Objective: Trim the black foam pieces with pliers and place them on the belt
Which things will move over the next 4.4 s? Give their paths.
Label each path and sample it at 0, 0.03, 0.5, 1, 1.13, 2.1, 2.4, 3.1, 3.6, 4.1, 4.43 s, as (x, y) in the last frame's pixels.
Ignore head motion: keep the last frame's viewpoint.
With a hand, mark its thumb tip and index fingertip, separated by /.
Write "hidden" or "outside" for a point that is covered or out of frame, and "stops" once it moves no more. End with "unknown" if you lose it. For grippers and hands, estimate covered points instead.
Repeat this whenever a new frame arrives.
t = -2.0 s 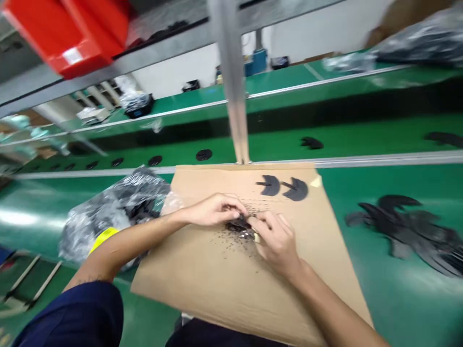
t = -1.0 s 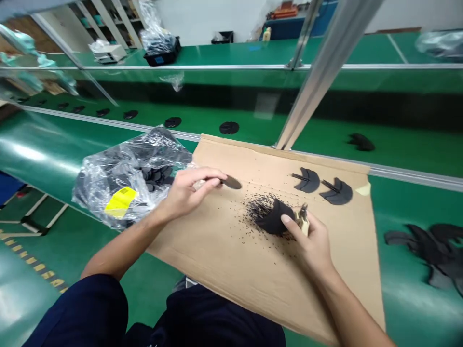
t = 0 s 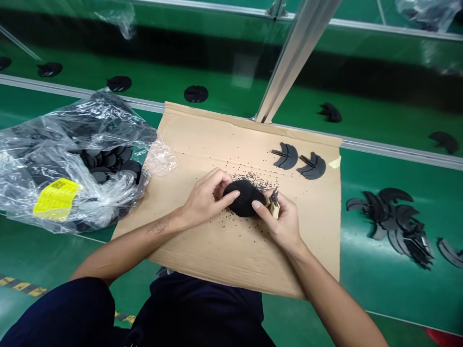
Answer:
cream-handled cutting pliers: (274, 203) (274, 204) (273, 205) (274, 215) (276, 215) (268, 228) (269, 227) (256, 208) (254, 209) (254, 213) (254, 208)
black crescent foam piece: (251, 201) (251, 202) (250, 203) (246, 204) (245, 204) (241, 215) (241, 213) (235, 204) (235, 208) stops
black oval foam piece: (239, 196) (239, 196) (238, 197) (234, 200) (232, 200) (232, 213) (233, 211) (228, 203) (228, 207) stops
left hand: (238, 188)/(229, 187) (237, 188)/(230, 186) (238, 192)/(245, 182) (244, 208)/(249, 192) (245, 210)/(248, 193) (244, 216)/(249, 208) (246, 217)/(248, 208) (240, 210)/(247, 199) (239, 212)/(249, 204) (241, 218)/(248, 208) (241, 213)/(250, 202)
right hand: (252, 197)/(265, 206) (251, 197)/(264, 206) (251, 198)/(261, 205) (252, 206)/(255, 205) (252, 207)/(254, 207) (250, 216)/(248, 217) (249, 215)/(249, 217) (252, 202)/(248, 199) (252, 204)/(247, 198) (253, 205)/(248, 207) (256, 201)/(251, 200)

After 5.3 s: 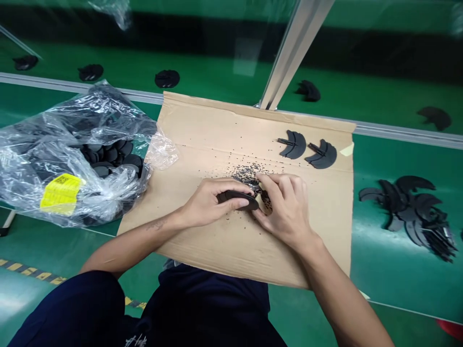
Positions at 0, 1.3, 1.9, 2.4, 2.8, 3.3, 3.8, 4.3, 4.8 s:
cream-handled cutting pliers: (260, 191) (268, 189) (265, 192) (262, 194) (259, 196) (262, 187) (265, 188) (267, 190) (274, 185)
black crescent foam piece: (239, 200) (238, 186) (238, 194) (238, 196) (237, 198) (236, 188) (242, 85) (184, 60) (184, 60)
black oval foam piece: (231, 198) (230, 184) (231, 192) (231, 194) (230, 196) (229, 188) (238, 85) (179, 60) (179, 60)
black crescent foam piece: (309, 91) (309, 91) (309, 91) (309, 91) (309, 91) (309, 91) (309, 91) (309, 91) (308, 49)
left hand: (249, 199)/(253, 191) (232, 182)/(246, 177) (230, 186)/(248, 184) (233, 189)/(250, 186) (233, 192)/(249, 186) (232, 190)/(247, 181) (232, 95)/(232, 95) (266, 73)/(264, 66) (244, 71)/(239, 69)
right hand: (254, 196)/(253, 171) (267, 189)/(264, 171) (265, 192)/(263, 178) (264, 192)/(261, 181) (263, 194)/(256, 183) (263, 187)/(262, 174) (267, 189)/(266, 172) (268, 193)/(270, 179) (274, 189)/(277, 170)

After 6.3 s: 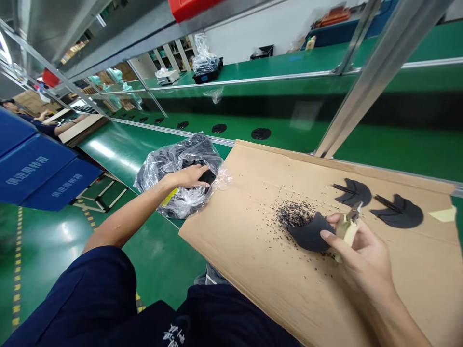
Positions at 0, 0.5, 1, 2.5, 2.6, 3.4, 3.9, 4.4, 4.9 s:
cream-handled cutting pliers: (349, 227) (349, 228) (346, 230) (331, 238) (322, 243) (319, 250) (319, 251) (321, 244) (307, 239)
black crescent foam piece: (313, 233) (312, 234) (311, 237) (299, 234) (295, 232) (293, 234) (293, 235) (287, 227) (284, 225)
black oval foam piece: (207, 177) (216, 173) (288, 210) (290, 230) (284, 228) (284, 230) (283, 230) (277, 223) (278, 223)
left hand: (207, 182)/(206, 170) (218, 166)/(220, 161) (289, 208)/(288, 204) (287, 229)/(296, 224) (289, 230)/(302, 220) (292, 235)/(303, 225) (294, 236)/(299, 228) (291, 228)/(297, 220) (287, 232)/(295, 222)
right hand: (317, 225)/(330, 220) (316, 225)/(330, 222) (317, 229)/(328, 227) (304, 232)/(315, 228) (300, 236)/(308, 232) (299, 240)/(301, 239) (300, 241)/(301, 240) (299, 236)/(305, 231) (302, 236)/(300, 227)

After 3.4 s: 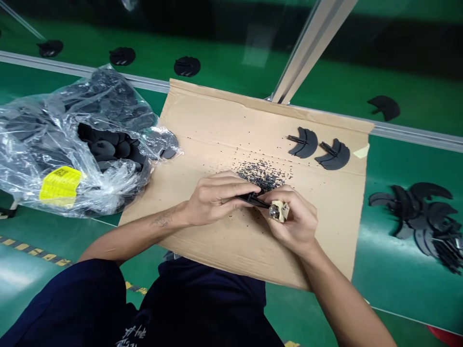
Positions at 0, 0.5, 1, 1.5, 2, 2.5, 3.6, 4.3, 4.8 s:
cream-handled cutting pliers: (279, 210) (278, 211) (281, 203) (267, 198) (265, 201) (264, 196) (276, 194) (272, 202) (277, 201)
black crescent foam piece: (254, 200) (254, 201) (248, 192) (245, 190) (245, 196) (242, 193) (252, 194) (252, 199) (257, 209)
black oval foam piece: (245, 198) (244, 198) (237, 190) (238, 189) (238, 195) (235, 194) (244, 191) (245, 198) (249, 206)
left hand: (253, 204)/(264, 191) (255, 205)/(261, 195) (252, 195)/(257, 183) (248, 199)/(256, 186) (248, 203)/(257, 192) (248, 199)/(258, 185) (237, 188)/(256, 184) (248, 200)/(259, 192) (245, 200)/(265, 195)
right hand: (259, 203)/(262, 204) (260, 204)/(262, 204) (260, 199)/(265, 193) (262, 195)/(260, 187) (266, 196)/(261, 189) (265, 190)/(263, 182) (277, 189)/(271, 185) (275, 191)/(268, 189) (272, 194)/(264, 193)

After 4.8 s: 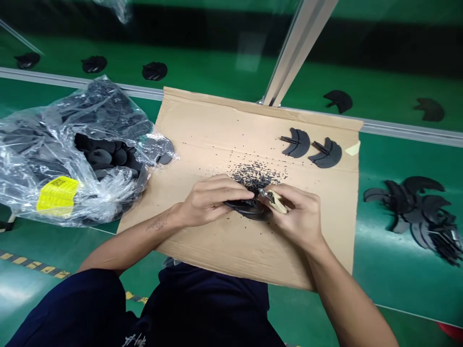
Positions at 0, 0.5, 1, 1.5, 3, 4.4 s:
cream-handled cutting pliers: (273, 200) (269, 192) (272, 188) (274, 187) (268, 193) (293, 193)
black crescent foam piece: (250, 207) (249, 198) (227, 110) (228, 85) (204, 82) (204, 82)
black oval foam piece: (242, 204) (241, 197) (220, 112) (224, 83) (200, 82) (200, 82)
black crescent foam piece: (339, 100) (339, 100) (339, 100) (339, 100) (340, 93) (264, 188)
left hand: (241, 199)/(259, 194) (239, 196)/(258, 185) (224, 91)/(234, 97) (240, 83)/(240, 86) (334, 87)/(340, 90) (169, 157)/(174, 130)
right hand: (268, 192)/(260, 193) (271, 186)/(265, 178) (277, 186)/(272, 179) (280, 188)/(277, 181) (276, 193)/(273, 190) (271, 186)/(281, 194)

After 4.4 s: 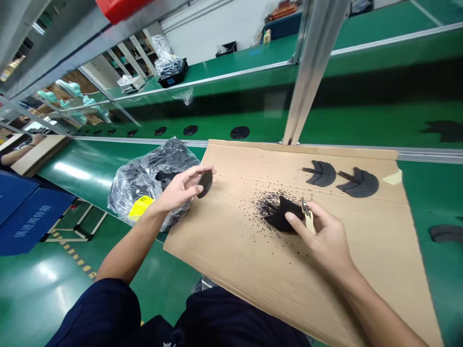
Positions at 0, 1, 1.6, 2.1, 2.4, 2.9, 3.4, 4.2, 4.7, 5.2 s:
cream-handled cutting pliers: (308, 218) (307, 217) (306, 214) (305, 217) (305, 219) (302, 221) (298, 232) (296, 233) (294, 235) (297, 228)
black crescent foam piece: (284, 215) (287, 219) (285, 218) (282, 220) (283, 220) (281, 221) (277, 225) (276, 226) (274, 229) (276, 225)
black oval foam piece: (205, 183) (262, 218) (267, 213) (266, 213) (266, 215) (264, 214) (260, 217) (261, 218) (259, 221) (262, 217)
left hand: (208, 186)/(213, 169) (266, 214)/(270, 207) (265, 206)/(249, 214) (266, 208)/(249, 214) (267, 209)/(267, 202) (265, 209)/(271, 203) (270, 223)/(276, 209) (268, 222)/(277, 213) (268, 224)/(275, 216) (258, 211)/(281, 211)
right hand: (286, 210)/(299, 220) (282, 211)/(291, 213) (281, 211)/(290, 214) (279, 213)/(289, 215) (279, 213)/(289, 215) (279, 216)/(286, 212) (280, 226)/(278, 222) (277, 228)/(275, 224) (276, 229)/(275, 227) (274, 223)/(279, 222)

